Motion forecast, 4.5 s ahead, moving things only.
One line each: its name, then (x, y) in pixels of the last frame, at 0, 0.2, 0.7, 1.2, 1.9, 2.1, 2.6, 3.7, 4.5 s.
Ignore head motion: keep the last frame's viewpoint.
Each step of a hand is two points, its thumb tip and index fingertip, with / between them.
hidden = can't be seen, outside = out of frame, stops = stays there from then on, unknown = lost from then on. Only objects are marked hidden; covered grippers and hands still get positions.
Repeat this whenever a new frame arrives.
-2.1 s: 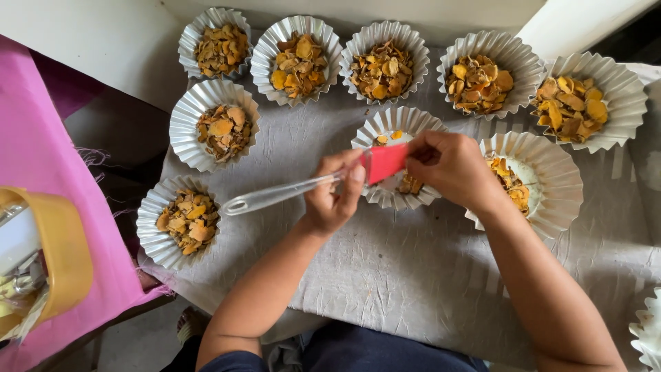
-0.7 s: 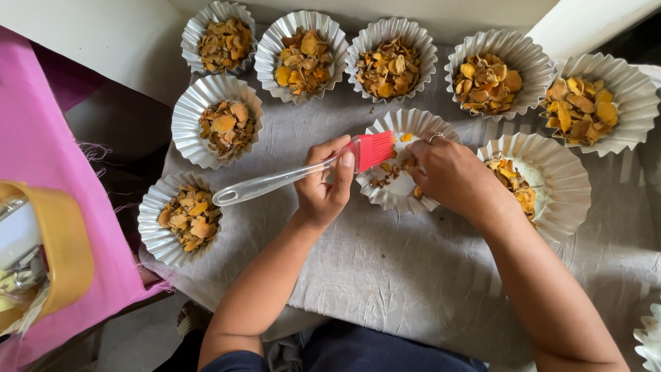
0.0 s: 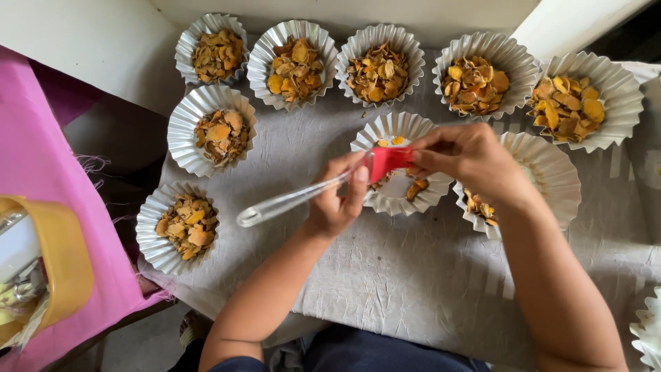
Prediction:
red silicone brush with clear handle: (333, 183) (312, 177) (296, 177) (305, 178) (314, 174) (308, 171) (310, 176) (322, 166) (313, 161)
left hand: (368, 175)/(366, 160) (343, 168)/(340, 148) (326, 159)/(321, 139) (338, 163)/(337, 147) (347, 166)/(345, 148) (341, 159)/(341, 142) (346, 165)/(346, 151) (352, 155)/(350, 134) (344, 154)/(341, 136)
right hand: (419, 162)/(414, 159) (482, 178)/(476, 174) (381, 182)/(379, 154) (406, 165)/(404, 160) (435, 182)/(435, 160) (416, 198)/(413, 182) (405, 169)/(406, 163) (409, 195)/(420, 177) (393, 169)/(396, 168)

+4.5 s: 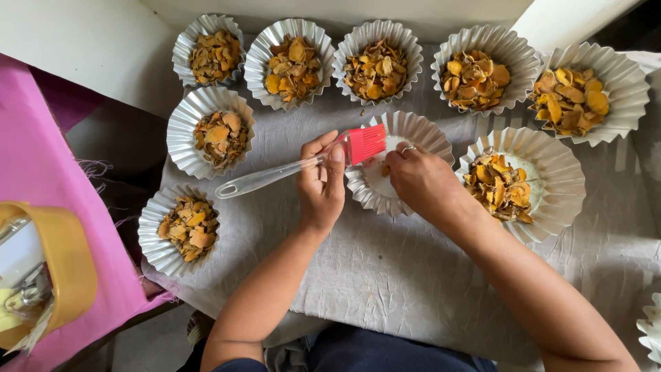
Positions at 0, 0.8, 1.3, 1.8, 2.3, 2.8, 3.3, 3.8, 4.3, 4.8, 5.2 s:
red silicone brush with clear handle: (310, 161) (317, 178) (305, 173) (328, 179) (313, 172) (304, 186) (327, 178) (362, 57) (355, 53) (346, 60) (346, 60)
fluted metal tin: (399, 163) (399, 163) (399, 163) (399, 163) (399, 163) (399, 163) (399, 163) (399, 163) (399, 163) (399, 164) (332, 155)
left hand: (341, 153)/(338, 135) (353, 171)/(350, 150) (334, 159)/(331, 140) (363, 173)/(363, 158) (346, 165)/(342, 145) (328, 171)/(319, 147) (346, 159)/(350, 136) (362, 51)/(359, 42) (345, 63)/(353, 55) (350, 158)/(350, 148) (317, 163)/(302, 149)
right hand: (392, 166)/(396, 166) (515, 184)/(509, 167) (387, 179)/(385, 170) (407, 149)/(405, 141) (491, 159)/(487, 139) (495, 160)/(491, 158) (578, 191)/(590, 142) (634, 215)/(654, 160) (598, 211)/(615, 152) (590, 210)/(606, 153) (594, 188)/(623, 151)

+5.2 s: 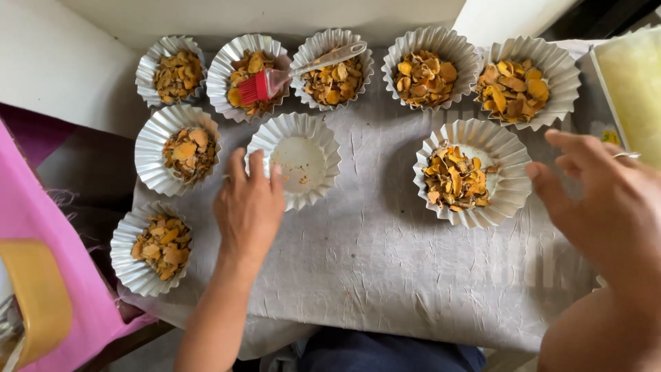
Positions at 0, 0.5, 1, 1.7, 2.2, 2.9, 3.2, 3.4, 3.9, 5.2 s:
fluted metal tin of turmeric slices: (473, 173) (439, 181) (393, 173) (381, 161) stops
small clear plastic bag: hidden hidden hidden hidden hidden hidden (574, 146) (469, 224) (453, 220) (414, 170)
left hand: (280, 171)/(264, 158) (327, 199)/(326, 182) (388, 216)/(380, 207) (399, 227)/(387, 193) (386, 215)/(377, 193) (390, 216)/(381, 195) (391, 217)/(387, 194) (395, 210)/(415, 217) (420, 225)/(427, 199) (352, 173)/(348, 193)
right hand: (528, 169)/(551, 133) (484, 195)/(491, 156) (447, 201)/(447, 166) unknown

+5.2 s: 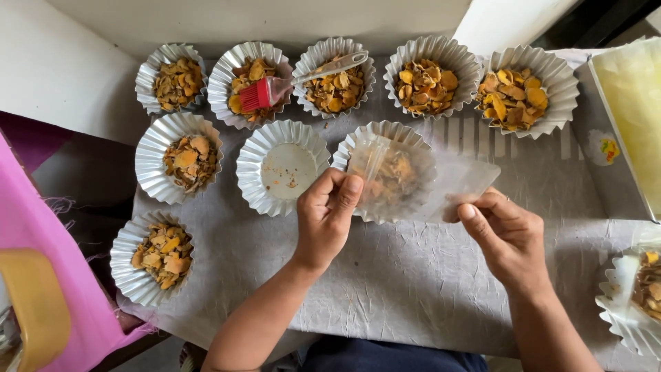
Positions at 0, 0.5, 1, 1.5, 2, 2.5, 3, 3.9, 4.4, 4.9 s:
small clear plastic bag: (418, 181) (426, 179) (436, 190) (454, 187) (453, 189) (455, 191) (457, 191) (459, 193) (452, 193) (451, 203)
left hand: (357, 184)/(353, 203) (362, 188)/(353, 209) (388, 213)/(372, 226) (449, 253)/(442, 220) (450, 256)/(447, 226) (448, 259)/(447, 228) (442, 258)/(444, 229) (437, 256)/(443, 227) (436, 257)/(437, 225) (419, 234)/(428, 219)
right hand: (463, 213)/(452, 205) (466, 210)/(467, 218) (497, 198)/(536, 171) (449, 241)/(452, 222) (455, 247)/(463, 231) (454, 251)/(465, 232) (449, 248)/(455, 229) (445, 245)/(452, 233) (446, 247)/(452, 234) (433, 235)/(440, 233)

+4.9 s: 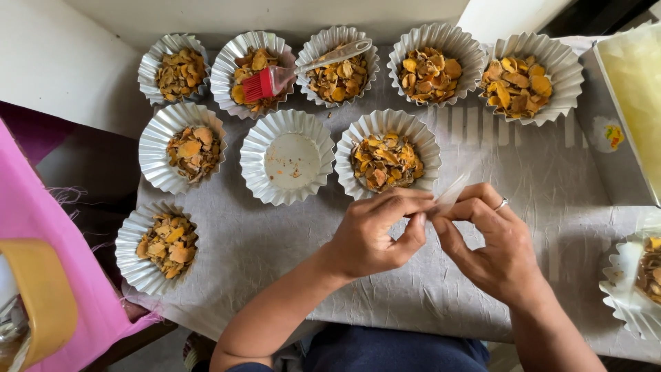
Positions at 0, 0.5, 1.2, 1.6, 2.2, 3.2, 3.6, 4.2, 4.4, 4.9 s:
small clear plastic bag: (454, 188) (475, 185) (470, 185) (467, 168) (449, 178) (410, 201) (415, 200) (435, 193) (436, 181) (432, 189)
left hand: (422, 218)/(431, 204) (416, 207)/(433, 203) (432, 207)/(442, 195) (414, 195)/(438, 168) (400, 181)/(405, 181) (422, 201)/(419, 200) (407, 197)/(422, 190) (415, 185)/(395, 202) (424, 185)/(402, 204) (425, 185)/(402, 188)
right hand: (436, 220)/(444, 219) (449, 208)/(445, 222) (424, 216)/(433, 214) (423, 198)/(423, 209) (439, 205)/(444, 230) (387, 240)/(412, 175) (393, 224)/(421, 176) (415, 245)/(432, 162) (426, 188)/(444, 190) (455, 200)/(454, 180)

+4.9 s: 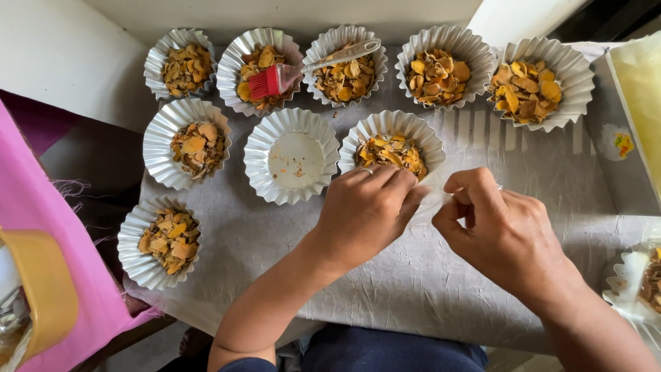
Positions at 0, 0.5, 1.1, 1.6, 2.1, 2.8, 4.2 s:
small clear plastic bag: (438, 192) (448, 183) (440, 190) (465, 185) (457, 175) (435, 153) (424, 156)
left hand: (431, 188)/(407, 190) (403, 203)/(432, 184) (393, 201)/(424, 215) (384, 184)/(389, 157) (385, 185)/(400, 152) (396, 157)/(400, 139) (407, 145)/(401, 101)
right hand: (460, 204)/(460, 184) (417, 256)/(446, 163) (399, 221)/(424, 165) (433, 220)/(477, 153) (438, 210)/(448, 136) (421, 185)/(426, 118) (404, 190)/(423, 114)

